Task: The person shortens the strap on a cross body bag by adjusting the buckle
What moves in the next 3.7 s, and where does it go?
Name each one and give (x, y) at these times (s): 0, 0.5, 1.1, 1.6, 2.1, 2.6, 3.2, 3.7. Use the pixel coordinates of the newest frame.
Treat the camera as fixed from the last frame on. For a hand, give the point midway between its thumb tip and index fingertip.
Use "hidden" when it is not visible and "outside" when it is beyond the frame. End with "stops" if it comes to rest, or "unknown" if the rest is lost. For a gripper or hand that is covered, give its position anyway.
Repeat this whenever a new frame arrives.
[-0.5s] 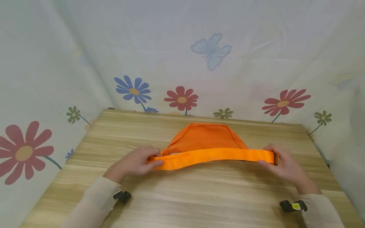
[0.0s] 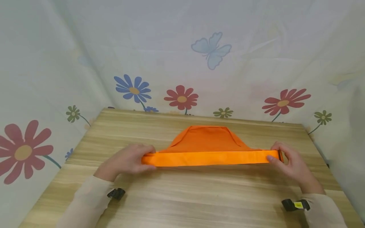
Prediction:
orange cross body bag: (208, 146) (206, 143) (205, 147) (203, 143) (203, 143) (201, 143) (198, 147) (199, 147)
left hand: (153, 162) (156, 158) (152, 158) (146, 155) (145, 152) (143, 150) (143, 157) (144, 159)
right hand: (262, 155) (260, 152) (258, 158) (256, 161) (254, 162) (253, 164) (248, 167) (244, 168)

